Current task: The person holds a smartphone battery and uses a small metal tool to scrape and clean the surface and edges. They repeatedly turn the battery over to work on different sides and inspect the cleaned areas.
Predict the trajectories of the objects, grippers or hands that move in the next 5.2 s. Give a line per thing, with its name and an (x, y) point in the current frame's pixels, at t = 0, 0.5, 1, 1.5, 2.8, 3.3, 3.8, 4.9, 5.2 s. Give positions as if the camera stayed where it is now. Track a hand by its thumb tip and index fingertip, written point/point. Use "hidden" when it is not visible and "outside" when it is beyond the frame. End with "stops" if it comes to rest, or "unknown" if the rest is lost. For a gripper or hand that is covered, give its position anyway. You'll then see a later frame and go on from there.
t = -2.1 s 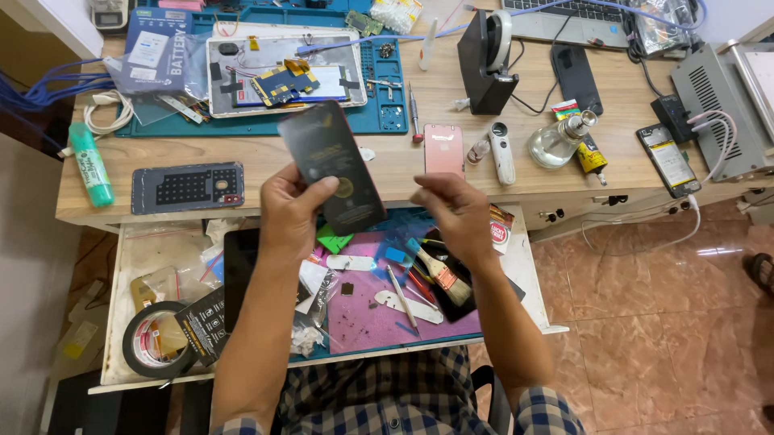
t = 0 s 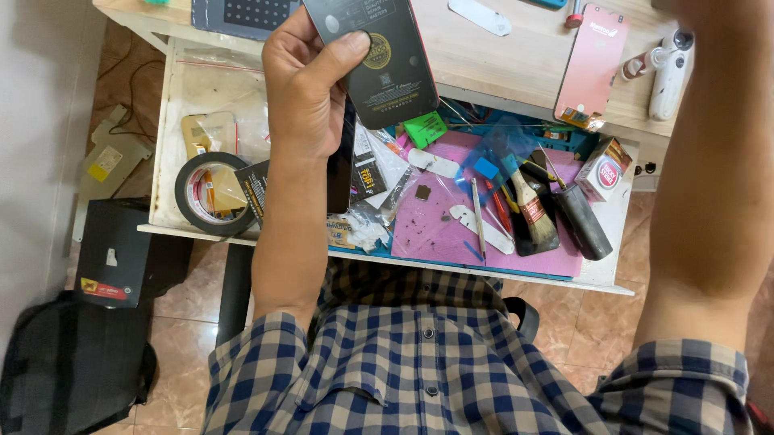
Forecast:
black smartphone with red frame and printed screen film: (373, 42) (366, 47) (365, 44) (380, 25) (396, 35) stops
crumpled white tissue wad: (366, 231) (366, 231) (366, 231) (464, 160) (466, 186) (481, 164) (516, 174) outside outside
left hand: (365, 40)/(355, 29) (357, 47)/(348, 29) (354, 45)/(351, 25) (390, 44)/(373, 22) (405, 58)/(388, 41) (403, 56)/(387, 40) (409, 57)/(392, 40) (397, 60)/(387, 42) (399, 61)/(387, 44)
right hand: (561, 36)/(536, 37) (436, 184)/(456, 181) (352, 244)/(355, 245) (470, 150)/(463, 149) (483, 191)/(487, 187) (509, 186)/(505, 173) (542, 168)/(543, 162) outside outside

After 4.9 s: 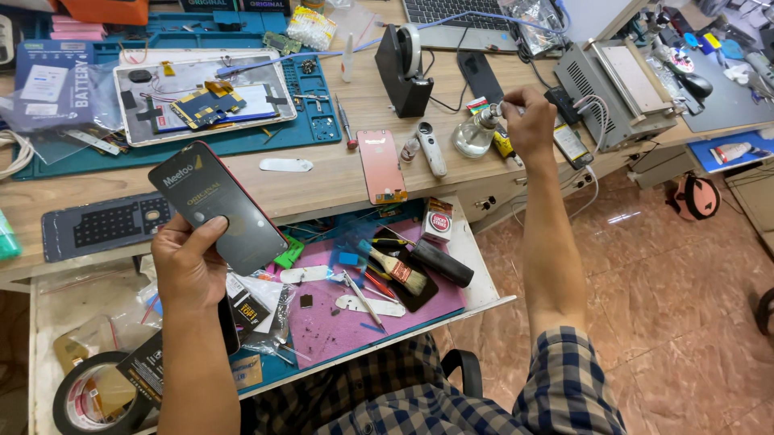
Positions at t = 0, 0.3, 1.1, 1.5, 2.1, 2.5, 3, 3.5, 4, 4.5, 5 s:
black smartphone with red frame and printed screen film: (218, 208) (218, 208) (228, 211) (241, 217) (258, 221) (257, 227) (266, 222) (265, 222) (263, 221) (258, 219) (250, 220)
crumpled white tissue wad: (508, 110) (502, 112) (511, 101) (429, 177) (360, 208) (374, 201) (509, 109) (500, 105) (508, 113) (369, 203) (316, 220)
left hand: (223, 221)/(211, 213) (225, 221)/(211, 214) (230, 224)/(222, 209) (245, 226)/(210, 207) (258, 234)/(209, 206) (252, 235)/(221, 211) (262, 233)/(243, 202) (259, 233)/(240, 202) (256, 231)/(237, 203) (251, 228)/(236, 199) (242, 228)/(233, 199)
right hand: (504, 104)/(505, 96) (498, 109)/(496, 105) (509, 95)/(509, 88) (421, 186)/(424, 162) (349, 210)/(346, 191) (366, 199)/(367, 185) (504, 108)/(505, 104) (502, 101)/(499, 99) (494, 111)/(505, 101) (361, 206)/(356, 191) (317, 222)/(304, 219)

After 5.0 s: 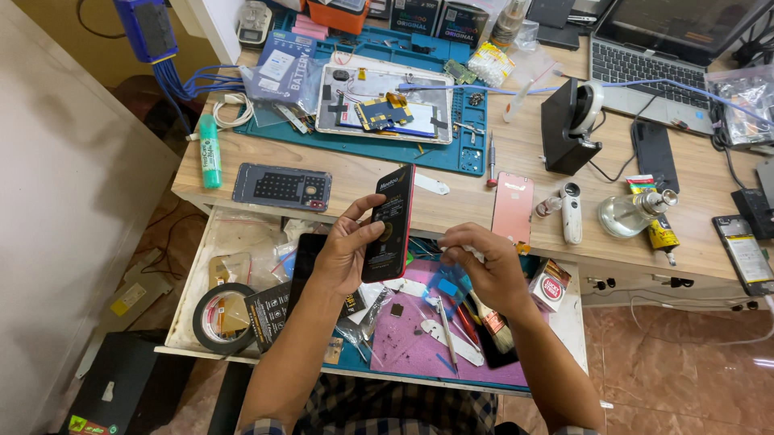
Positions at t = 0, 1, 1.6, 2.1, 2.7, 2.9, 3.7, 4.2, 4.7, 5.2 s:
black smartphone with red frame and printed screen film: (389, 224) (396, 234) (399, 235) (397, 236) (402, 249) (402, 250) (404, 248) (404, 239) stops
crumpled white tissue wad: (450, 248) (412, 234) (419, 222) (418, 226) (434, 213) (431, 222) (453, 196) (417, 247) (398, 315) (401, 281)
left hand: (381, 228)/(382, 200) (386, 238)/(390, 210) (389, 241)/(394, 211) (389, 240)/(395, 207) (397, 249)/(403, 214) (396, 250)/(404, 216) (397, 248)/(407, 216) (396, 242)/(403, 212) (391, 239)/(399, 208) (389, 242)/(397, 210)
right hand: (450, 249)/(440, 243) (426, 239)/(410, 238) (429, 238)/(413, 234) (432, 233)/(417, 232) (447, 217)/(432, 216) (446, 225)/(432, 224) (463, 198)/(451, 193) (431, 250)/(417, 251) (417, 314)/(403, 318) (425, 288)/(403, 286)

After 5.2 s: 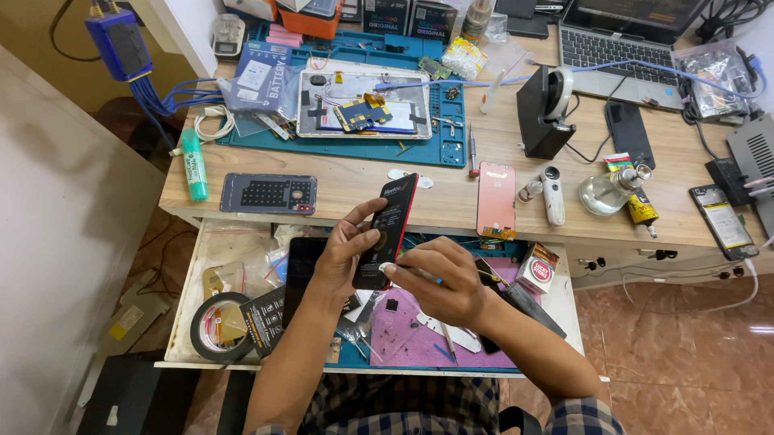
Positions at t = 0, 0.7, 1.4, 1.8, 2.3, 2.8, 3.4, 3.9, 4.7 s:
black smartphone with red frame and printed screen film: (386, 232) (395, 240) (394, 233) (414, 237) (423, 236) (427, 232) (427, 226) stops
crumpled white tissue wad: (386, 268) (414, 229) (420, 300) (489, 233) (491, 213) (451, 205) (441, 203) (422, 209) (480, 188)
left hand: (376, 236)/(382, 205) (389, 241)/(393, 207) (390, 236)/(388, 203) (413, 251)/(409, 218) (423, 250)/(429, 235) (421, 250)/(432, 238) (421, 246)/(431, 233) stops
right hand: (409, 272)/(388, 273) (431, 231)/(415, 230) (432, 296)/(421, 302) (484, 232)/(479, 225) (487, 208)/(485, 199) (458, 208)/(447, 203) (455, 201)/(444, 195) (436, 210)/(426, 207) (485, 188)/(477, 183)

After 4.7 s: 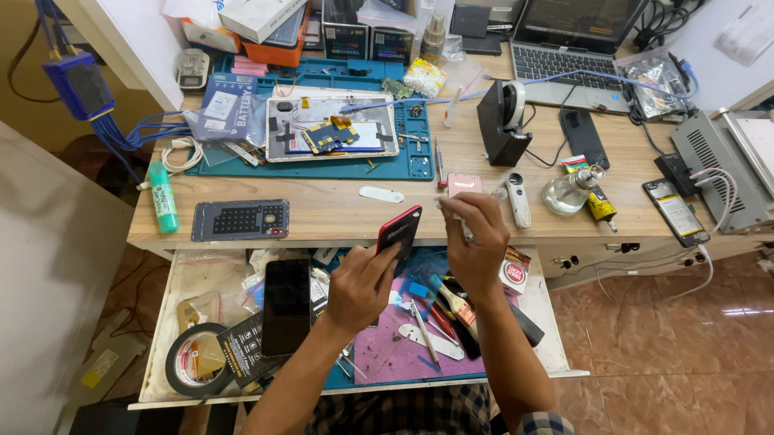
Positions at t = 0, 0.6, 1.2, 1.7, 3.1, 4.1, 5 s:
black smartphone with red frame and printed screen film: (398, 242) (399, 240) (392, 242) (391, 245) (390, 272) (392, 297) (439, 206)
crumpled white tissue wad: (443, 202) (407, 218) (442, 209) (443, 195) hidden hidden hidden
left hand: (398, 261)/(402, 247) (398, 261)/(406, 248) (394, 257)/(398, 243) (394, 259)/(396, 244) (407, 264)/(409, 254) (393, 299)/(421, 289) (422, 241)/(403, 204)
right hand: (448, 202)/(440, 198) (413, 219)/(403, 219) (444, 212)/(433, 208) (446, 196)/(435, 195) (393, 227)/(383, 231) (423, 289)/(422, 280) (457, 229)/(461, 227)

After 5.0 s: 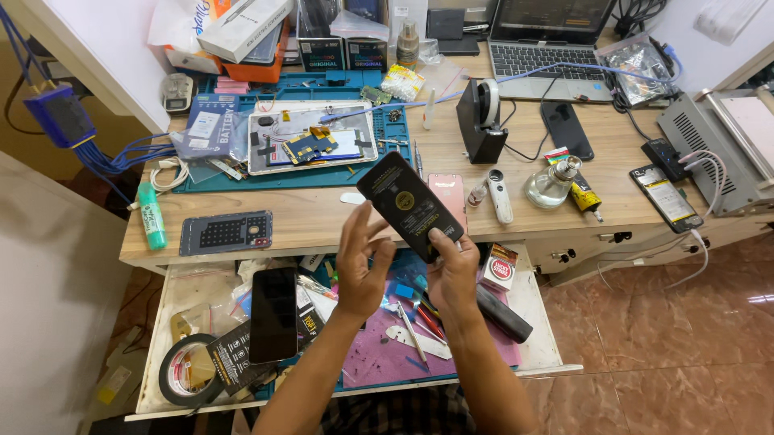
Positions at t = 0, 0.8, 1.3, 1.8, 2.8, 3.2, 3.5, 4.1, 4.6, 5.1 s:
black smartphone with red frame and printed screen film: (410, 207) (371, 234) (369, 233) (368, 235) (341, 245) stops
crumpled white tissue wad: hidden (595, 164) (577, 163) (578, 161) (420, 251) (399, 245) (396, 246) (348, 266) (343, 263) (361, 270)
left hand: (390, 241)/(371, 206) (375, 246)/(358, 211) (371, 244)/(355, 211) (370, 249)/(354, 213) (336, 256)/(336, 217) (334, 258)/(337, 220) stops
right hand: (429, 228)/(434, 225) (589, 167)/(593, 157) (583, 165)/(577, 165) (586, 161)/(581, 158) (407, 256)/(409, 226) (401, 241)/(392, 238) (399, 242)/(393, 235) (348, 268)/(345, 264) (350, 270)/(338, 275) (371, 280)/(355, 281)

